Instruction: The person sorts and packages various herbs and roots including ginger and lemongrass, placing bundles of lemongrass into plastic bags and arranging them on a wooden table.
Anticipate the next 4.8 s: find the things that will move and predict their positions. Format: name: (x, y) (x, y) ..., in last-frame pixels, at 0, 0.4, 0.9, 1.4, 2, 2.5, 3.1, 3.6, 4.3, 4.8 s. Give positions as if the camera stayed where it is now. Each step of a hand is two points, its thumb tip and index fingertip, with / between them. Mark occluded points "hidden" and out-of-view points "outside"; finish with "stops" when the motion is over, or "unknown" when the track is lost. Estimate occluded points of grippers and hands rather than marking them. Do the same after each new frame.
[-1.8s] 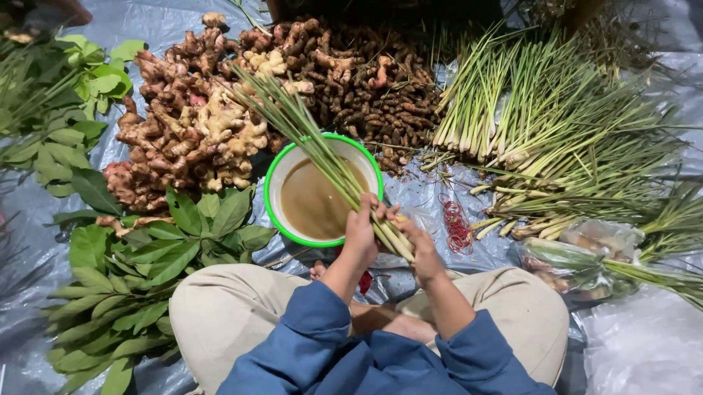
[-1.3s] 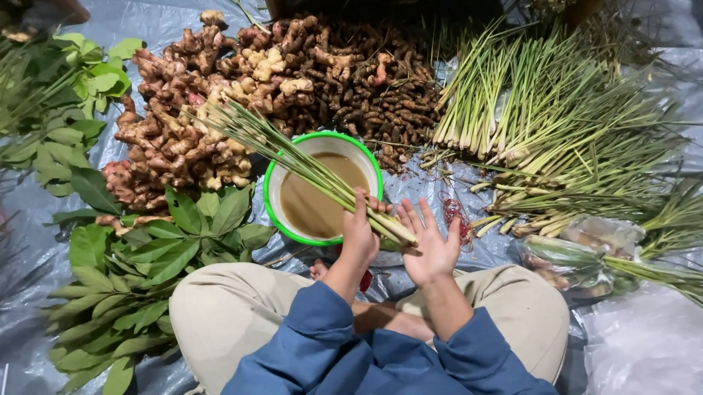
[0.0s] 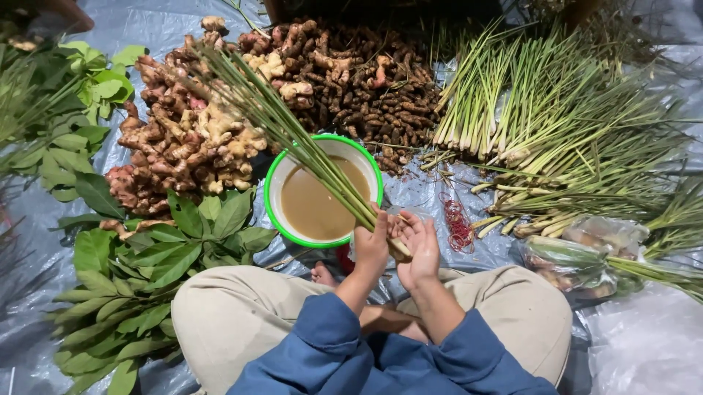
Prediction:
bundle of lemongrass stalks: (308, 154) (295, 152) (306, 155) (279, 157) (306, 135) (323, 138) (331, 137) (298, 171) (310, 249) (300, 242)
left hand: (376, 214)/(377, 213) (386, 213)/(385, 215) (391, 218)/(388, 217) (370, 209)/(373, 209) (374, 206)/(380, 209) (388, 208)/(387, 204) (364, 210)/(415, 187) (355, 226)/(371, 215) (391, 254)/(384, 237) (376, 237)/(366, 223)
right hand: (434, 218)/(404, 210) (424, 217)/(397, 210) (430, 217)/(401, 213) (397, 226)/(385, 239) (380, 245)/(376, 235) (389, 238)/(384, 231) (389, 234)/(389, 231) (385, 246)/(383, 238) (443, 223)/(412, 209) (442, 220)/(448, 198)

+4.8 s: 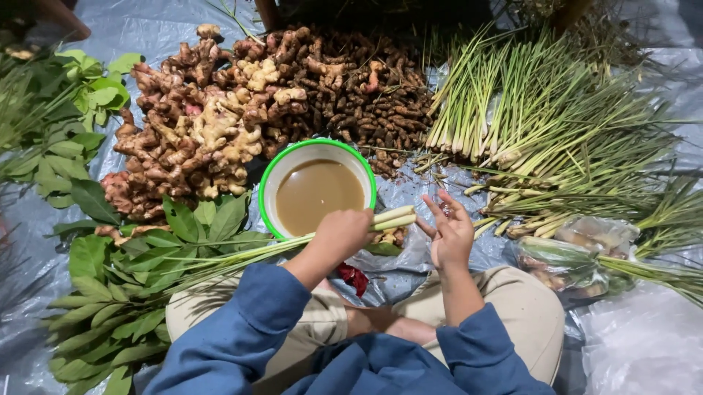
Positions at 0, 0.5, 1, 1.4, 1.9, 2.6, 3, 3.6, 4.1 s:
left hand: (372, 237)/(362, 224) (370, 232)/(360, 219) (370, 237)/(360, 222) (371, 236)/(361, 223) (373, 236)/(360, 225) (377, 238)/(361, 225) (380, 237)/(361, 227) (392, 244)/(374, 231) (394, 250)/(386, 230)
right hand: (437, 220)/(443, 198) (437, 210)/(454, 191) (434, 229)/(454, 198) (447, 211)/(461, 185) (431, 223)/(431, 225) (434, 215)/(436, 218) (445, 202)/(446, 197) (440, 195)/(439, 198) (431, 199)/(428, 202)

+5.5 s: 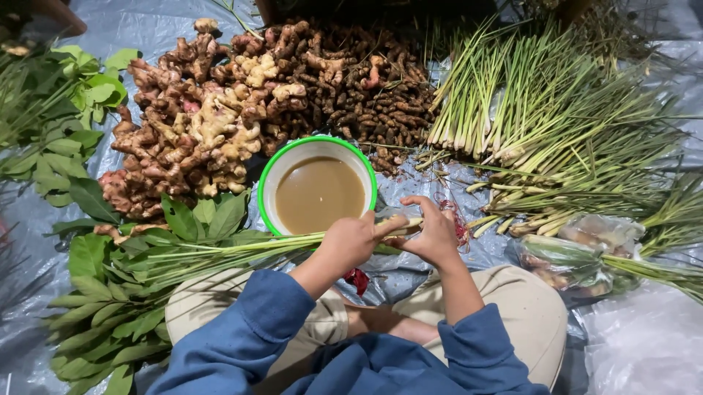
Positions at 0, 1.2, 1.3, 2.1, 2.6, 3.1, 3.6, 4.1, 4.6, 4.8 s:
bundle of lemongrass stalks: (297, 244) (303, 247) (303, 246) (302, 240) (306, 230) (317, 227) (295, 225) (289, 211) (282, 201) (283, 198)
left hand: (381, 236)/(403, 217) (382, 218)/(387, 208) (380, 212)/(385, 202) (387, 207)/(385, 194) (395, 219)/(389, 199) (404, 231)/(400, 222) (384, 213)/(381, 202) (376, 240)/(381, 233) (371, 241)/(377, 232) (371, 244)/(377, 230)
right hand: (388, 242)/(404, 204) (383, 230)/(389, 239) (383, 228)/(388, 246) (417, 225)/(418, 244) (421, 224)/(424, 230) (423, 237)/(430, 205) (452, 232)/(429, 189) (402, 248)/(398, 211) (386, 250)/(387, 250) (389, 248)/(385, 243)

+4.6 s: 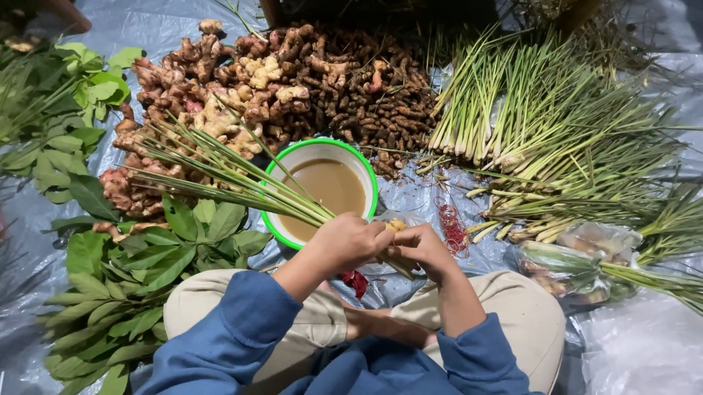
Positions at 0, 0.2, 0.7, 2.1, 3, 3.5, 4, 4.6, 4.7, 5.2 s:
bundle of lemongrass stalks: (286, 201) (286, 198) (289, 181) (428, 153) (358, 197) (387, 228) (404, 186) (389, 213) (373, 217) (371, 233)
clear plastic bag with ginger pieces: (395, 230) (395, 230) (395, 230) (377, 240) (380, 239) (385, 243) (388, 238) (388, 244) stops
left hand: (374, 241)/(380, 233) (373, 245)/(380, 230) (378, 243)/(387, 230) (359, 232)/(352, 223) (364, 222)/(357, 216) (374, 225)/(359, 219) (368, 234)/(367, 205) (376, 224)/(382, 222) (382, 232)/(387, 227) (397, 230)/(393, 219)
right hand: (388, 250)/(389, 250) (391, 249)/(387, 243) (390, 244)/(388, 236) (390, 233)/(386, 217) (406, 242)/(400, 231) (412, 235)/(412, 233) (411, 229)/(405, 227) (397, 255)/(397, 250) (398, 255)/(399, 250) (414, 235)/(429, 224)

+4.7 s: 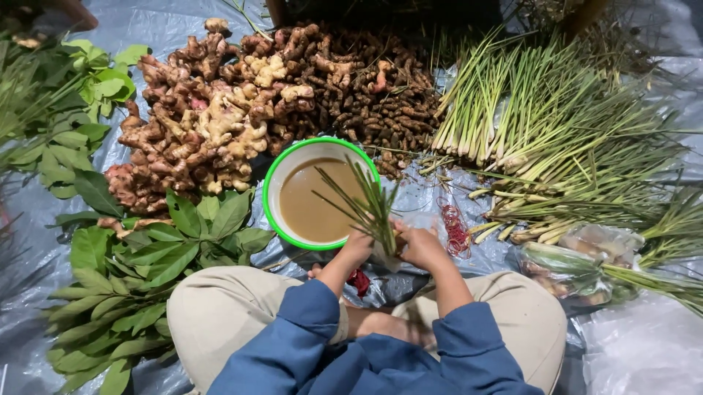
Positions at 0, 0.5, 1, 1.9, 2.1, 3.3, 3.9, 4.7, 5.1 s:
bundle of lemongrass stalks: (376, 217) (374, 233) (371, 253) (350, 255) (351, 253) (370, 214) (380, 211) (367, 207) (358, 207)
left hand: (385, 232)/(390, 228) (400, 231)/(396, 220) (406, 253)/(404, 222) (398, 227)/(407, 228) (397, 224)/(405, 227) (405, 219)/(407, 213) (408, 228)/(408, 218) (380, 234)/(381, 225) (370, 237)/(374, 232)
right hand: (400, 256)/(401, 251) (417, 236)/(432, 226) (410, 242)/(407, 232) (406, 228)/(401, 222) (408, 227)/(405, 224) (391, 225)/(401, 219) (402, 227)/(405, 231) (413, 214)/(411, 217) (421, 216)/(421, 218)

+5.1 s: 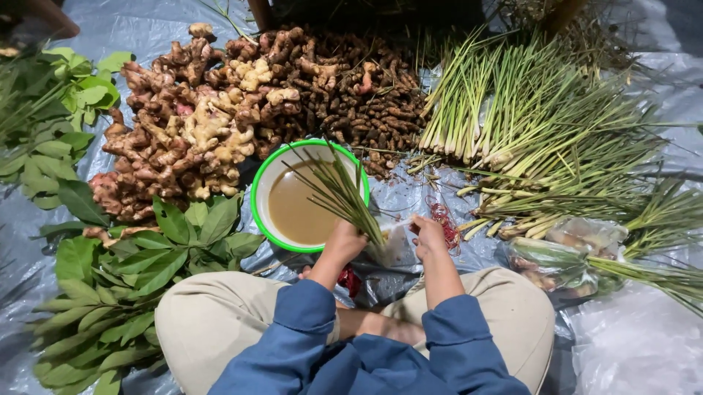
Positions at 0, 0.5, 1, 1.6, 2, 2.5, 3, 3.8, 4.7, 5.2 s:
bundle of lemongrass stalks: (351, 206) (381, 193) (393, 180) (427, 147) (453, 140) (447, 117) (487, 89) (503, 28) outside outside
clear plastic bag with ginger pieces: (392, 246) (392, 246) (388, 248) (399, 235) (430, 244) (441, 215) (474, 173) (472, 128) outside outside
tied bag of lemongrass, leaves and roots: (555, 267) (555, 267) (555, 267) (555, 267) (555, 267) (547, 243) (545, 241) (542, 262) (505, 37) (520, 30)
left hand: (364, 235)/(367, 230) (371, 236)/(364, 238) (388, 230)/(379, 223) (413, 250)/(411, 224) (446, 233)/(425, 235) (469, 197)/(451, 203) (510, 151)/(481, 159) (515, 101)/(487, 107) outside outside
right hand: (414, 214)/(414, 215) (426, 212)/(421, 216) (386, 235)/(394, 234) (395, 230)/(401, 223) (444, 225)/(457, 200) (561, 245)/(575, 235) (551, 245)/(589, 251) (533, 265)/(557, 264) (519, 22)/(519, 10) (530, 27)/(536, 13)

